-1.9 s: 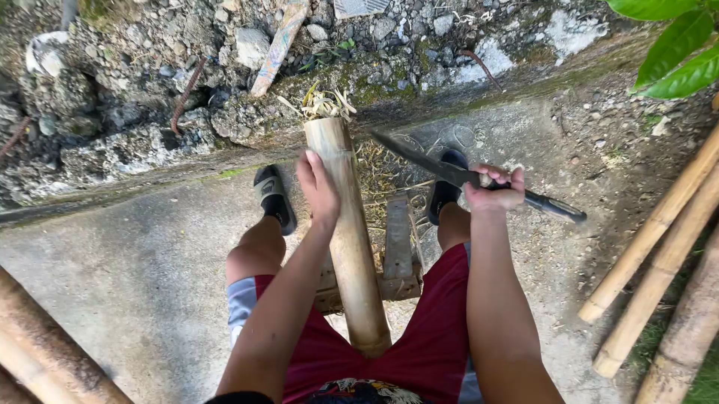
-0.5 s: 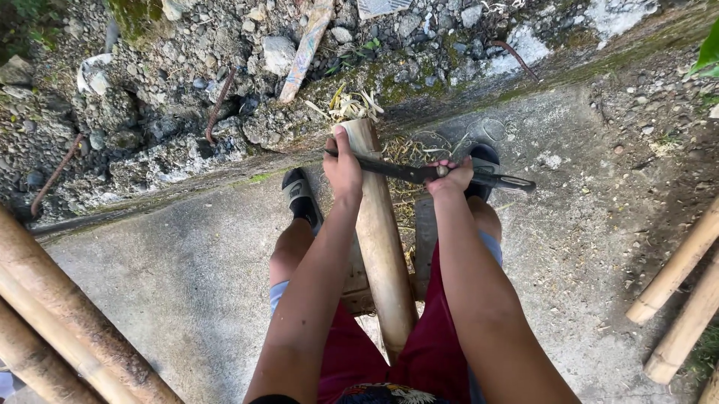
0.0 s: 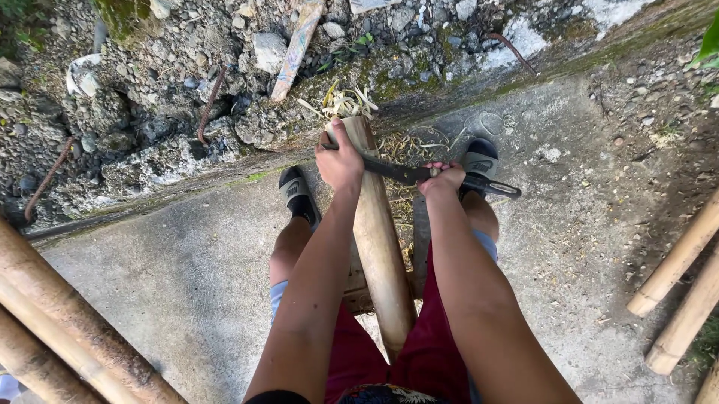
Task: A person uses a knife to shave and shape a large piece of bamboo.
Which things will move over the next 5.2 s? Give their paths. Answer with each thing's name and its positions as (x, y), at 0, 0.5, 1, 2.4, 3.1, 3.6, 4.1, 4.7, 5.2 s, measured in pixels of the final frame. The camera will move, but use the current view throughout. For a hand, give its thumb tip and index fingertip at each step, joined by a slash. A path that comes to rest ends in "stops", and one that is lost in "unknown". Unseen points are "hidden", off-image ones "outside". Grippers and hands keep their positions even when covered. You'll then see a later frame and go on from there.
long dark knife: (418, 174) (420, 170) (421, 171) (412, 173) (413, 179) (413, 163) (415, 152) stops
left hand: (337, 119)/(327, 133) (339, 109)/(335, 131) (342, 121)/(321, 130) (344, 116)/(330, 141) (351, 132)/(324, 146) (353, 102)/(334, 137) (343, 96)/(328, 137) stops
right hand: (451, 163)/(449, 169) (451, 164)/(449, 170) (452, 154)/(453, 161) (443, 167)/(441, 168) (442, 169)/(444, 171) (441, 161)/(440, 160) (445, 145)/(444, 146) (444, 153)/(442, 152) (445, 152)/(443, 153)

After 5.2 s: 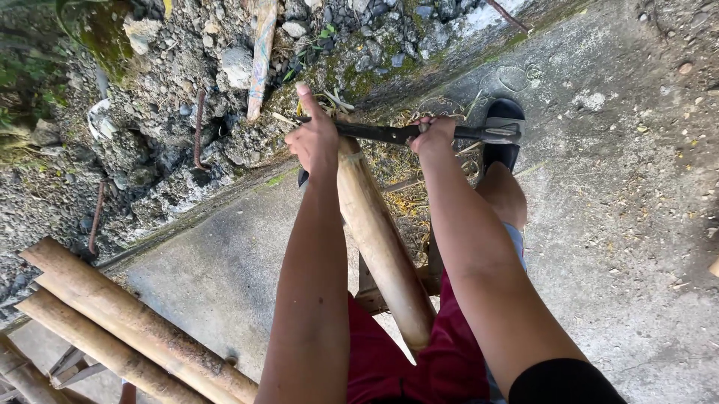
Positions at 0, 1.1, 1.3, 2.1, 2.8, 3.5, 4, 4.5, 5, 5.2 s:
long dark knife: (404, 135) (405, 143) (402, 152) (399, 151) (397, 132) (400, 138) (400, 153) (396, 165) (394, 149) (391, 136)
left hand: (301, 88)/(300, 135) (317, 115)/(306, 143) (320, 119)/(307, 148) (327, 118)/(301, 144) (307, 86)/(292, 134) (316, 89)/(303, 133) (324, 120)/(306, 151) (324, 132)/(301, 161) (313, 104)/(295, 146) (323, 120)/(290, 98)
right hand: (441, 117)/(437, 121) (442, 120)/(439, 124) (432, 132)/(433, 135) (430, 129)/(430, 132) (431, 118)/(429, 120) (432, 123)/(430, 126) (436, 131)/(430, 133) (422, 145)/(423, 149) (422, 135)/(418, 135) (422, 123)/(419, 125)

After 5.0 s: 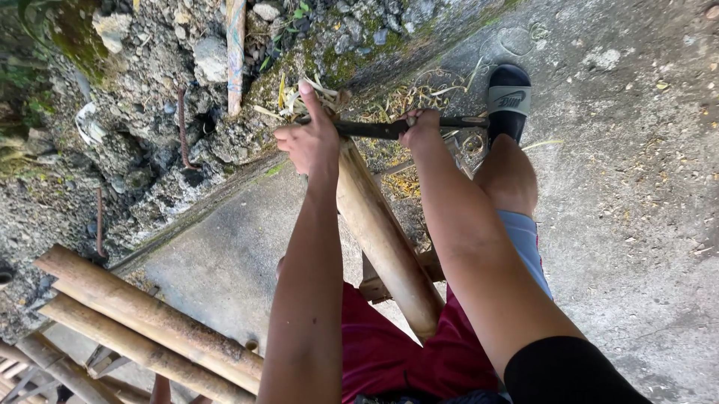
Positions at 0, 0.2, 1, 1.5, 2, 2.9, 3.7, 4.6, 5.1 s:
long dark knife: (393, 130) (390, 117) (395, 114) (395, 138) (389, 134) (389, 124) (386, 111) stops
left hand: (302, 87)/(289, 132) (316, 103)/(281, 81) (307, 111)/(283, 68) (317, 103)/(292, 129) (322, 83)/(299, 124) (303, 86)/(290, 117) (303, 60)/(296, 115) (310, 79)/(290, 127) (305, 75)/(284, 127)
right hand: (424, 113)/(420, 113) (424, 101)/(420, 103) (431, 103)/(426, 102) (427, 118)/(422, 121) (414, 127)/(412, 125) (431, 106)/(413, 112) (423, 98)/(411, 100) (426, 97)/(416, 103) (414, 110)/(405, 113)

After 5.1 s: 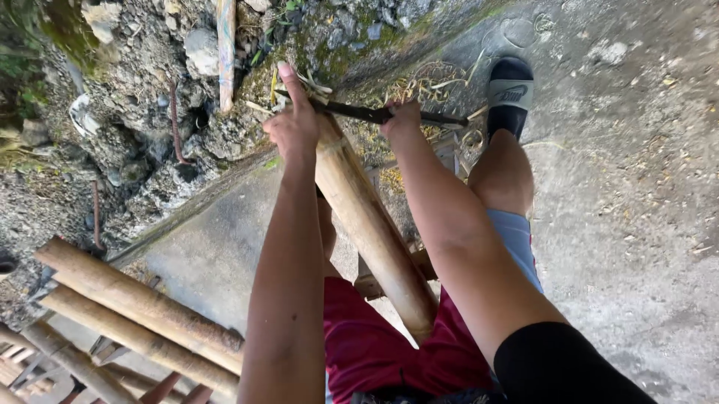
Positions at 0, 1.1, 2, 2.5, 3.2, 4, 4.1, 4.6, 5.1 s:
long dark knife: (375, 114) (385, 121) (392, 115) (388, 145) (385, 146) (384, 146) (385, 143) (386, 136) (387, 143)
left hand: (292, 77)/(274, 130) (285, 100)/(300, 134) (289, 83)/(315, 107) (322, 116)/(279, 135) (320, 109)/(292, 136) (329, 113)/(279, 128) (321, 106)/(274, 122) (308, 92)/(282, 123) (315, 106)/(286, 127)
right hand: (408, 109)/(399, 112) (425, 89)/(414, 97) (439, 87)/(425, 93) (418, 126)/(413, 129) (413, 127)/(408, 131) (415, 125)/(407, 129) (417, 128)/(407, 133) (412, 124)/(406, 127) (421, 125)/(414, 129)

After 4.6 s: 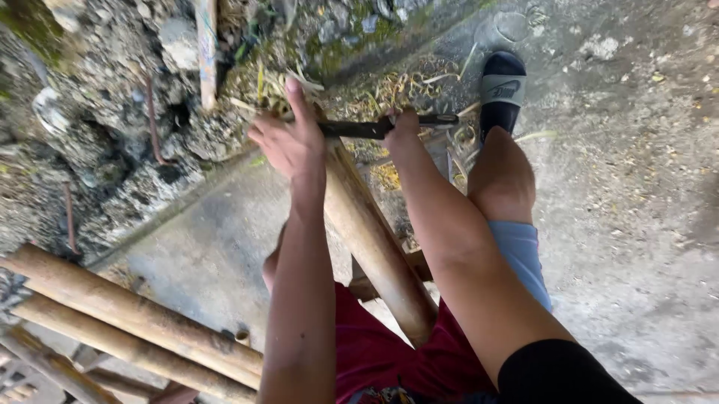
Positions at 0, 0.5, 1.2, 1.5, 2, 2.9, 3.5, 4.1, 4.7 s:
long dark knife: (376, 129) (378, 137) (371, 124) (363, 110) (370, 116) (375, 137) (362, 116) (380, 143) (374, 145)
left hand: (293, 85)/(264, 118) (302, 102)/(268, 124) (296, 86)/(269, 122) (284, 67)/(284, 124) (308, 78)/(291, 129) (348, 146)/(265, 128) (320, 112)/(285, 128) (352, 153)/(273, 137) (352, 149)/(272, 140)
right hand: (402, 113)/(396, 117) (411, 114)/(404, 118) (400, 101)/(397, 105) (402, 97)/(392, 102) (401, 101)/(397, 102) (394, 111)/(392, 115) (390, 103)/(388, 105) (402, 114)/(403, 119) (388, 120)/(390, 124)

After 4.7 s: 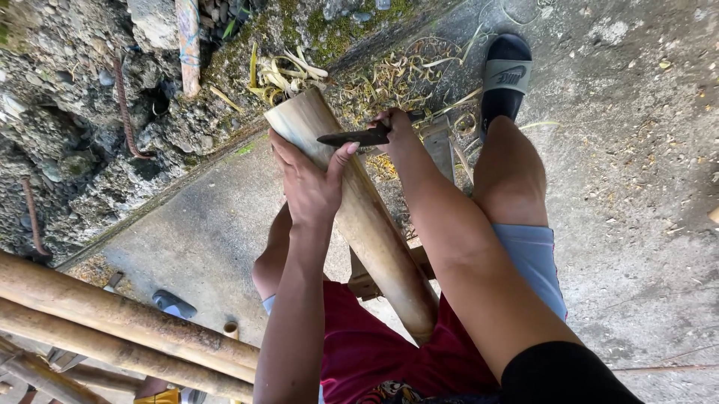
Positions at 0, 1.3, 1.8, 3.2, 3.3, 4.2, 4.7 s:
long dark knife: (371, 136) (380, 131) (364, 119) (348, 107) (354, 118) (362, 121) (366, 131)
thick shaved bamboo section: (358, 215) (360, 234) (357, 232) (366, 229) (365, 230) (367, 243) (366, 250)
left hand: (354, 147)/(266, 131) (352, 137)/(263, 136) (343, 121)/(272, 132) (314, 113)/(289, 135) (319, 119)/(286, 138) (325, 137)/(259, 131) (327, 144)/(263, 145)
right hand: (386, 110)/(389, 115) (402, 111)/(403, 115) (383, 105)/(382, 106) (370, 90)/(371, 93) (370, 93)/(380, 100) (382, 90)/(385, 97) (383, 107)/(386, 112)

